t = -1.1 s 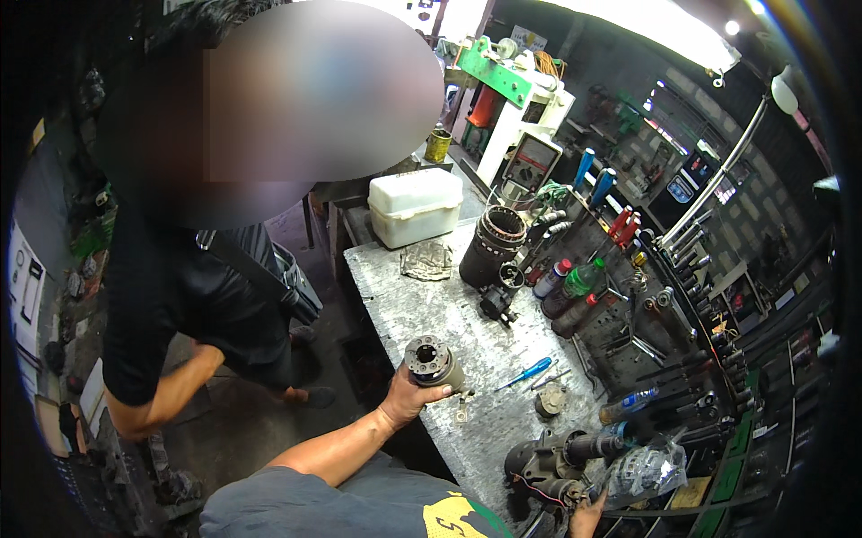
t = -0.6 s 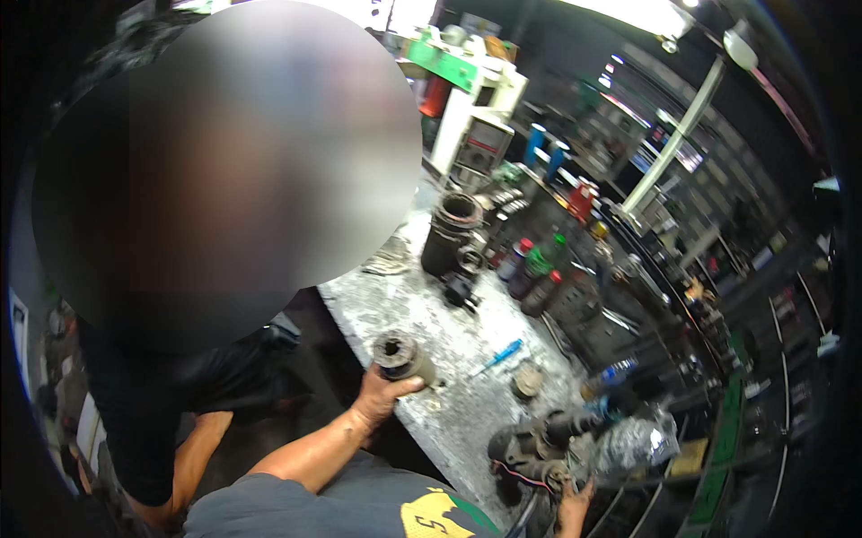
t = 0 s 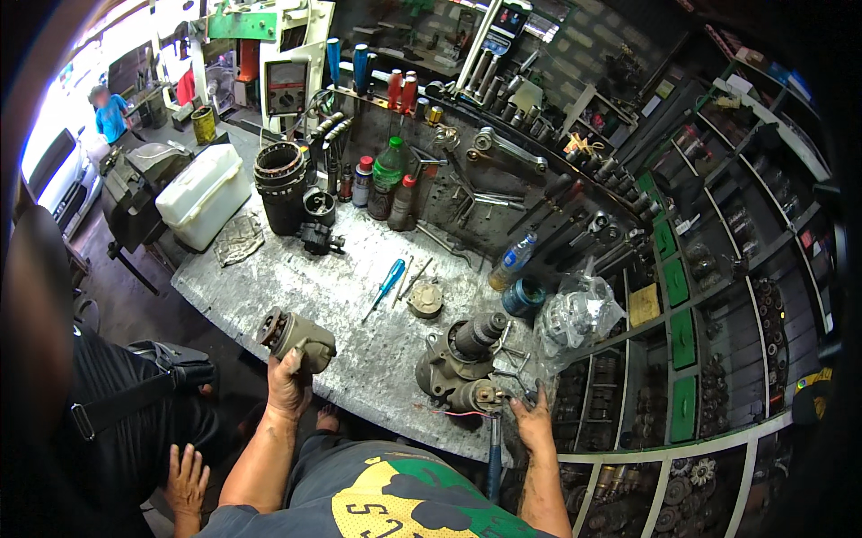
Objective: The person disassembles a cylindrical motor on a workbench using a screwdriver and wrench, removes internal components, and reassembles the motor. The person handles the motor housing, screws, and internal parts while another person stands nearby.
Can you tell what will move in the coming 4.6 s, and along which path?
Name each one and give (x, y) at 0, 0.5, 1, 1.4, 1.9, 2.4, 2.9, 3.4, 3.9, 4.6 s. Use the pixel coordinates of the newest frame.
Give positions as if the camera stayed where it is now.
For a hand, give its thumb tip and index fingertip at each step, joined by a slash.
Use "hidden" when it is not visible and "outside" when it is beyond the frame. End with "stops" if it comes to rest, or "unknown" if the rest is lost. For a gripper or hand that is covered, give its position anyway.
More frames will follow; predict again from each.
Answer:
small cylindrical motor casing with brush plate: (296, 340) (329, 350) (316, 354) (318, 343) (341, 317) (356, 287) stops
motor armature rotor: (480, 334) (480, 334) (480, 334) (480, 334) (480, 334) (480, 334) (480, 334) (487, 301) (435, 312) (414, 307)
left hand: (295, 351)/(299, 320) (290, 336)/(339, 333) (285, 349)/(325, 335) (344, 354)/(306, 334) (360, 330)/(329, 299) (375, 297)/(346, 270) (422, 353)/(419, 308) (492, 317)/(483, 289) (433, 309)/(440, 303) (421, 326)/(415, 294)

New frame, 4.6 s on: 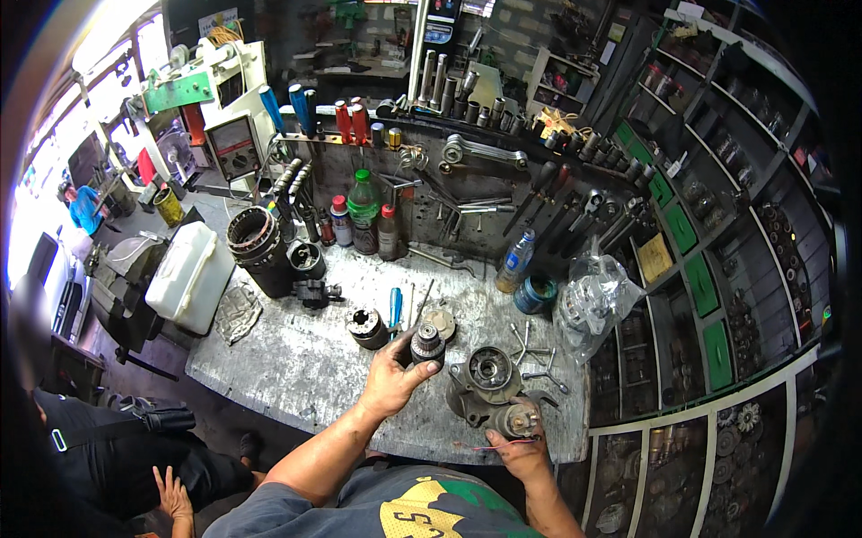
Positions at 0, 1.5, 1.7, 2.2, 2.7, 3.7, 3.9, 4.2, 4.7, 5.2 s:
motor armature rotor: (427, 347) (419, 349) (419, 347) (419, 368) (424, 360) stops
starter gear housing with solenoid and red wire: (496, 395) (494, 395) (493, 395) (513, 388) (629, 518) (613, 526) (598, 493) (524, 419) (478, 392) (477, 392)
left hand: (439, 365)/(425, 330) (431, 365)/(404, 360) (432, 362)/(405, 344) (419, 403)/(409, 372) (435, 396)/(438, 364) (462, 484)/(467, 463) (439, 475)/(439, 454) (383, 440)/(374, 414) (438, 429)/(428, 367) (446, 428)/(440, 387)
right hand: (485, 436)/(511, 405) (481, 436)/(508, 401) (479, 438)/(512, 398) (496, 418)/(524, 392) (624, 525)/(649, 519) outside/(630, 526) (594, 513)/(622, 483) (525, 443)/(535, 389) (452, 410)/(450, 401) (573, 401)/(579, 389)

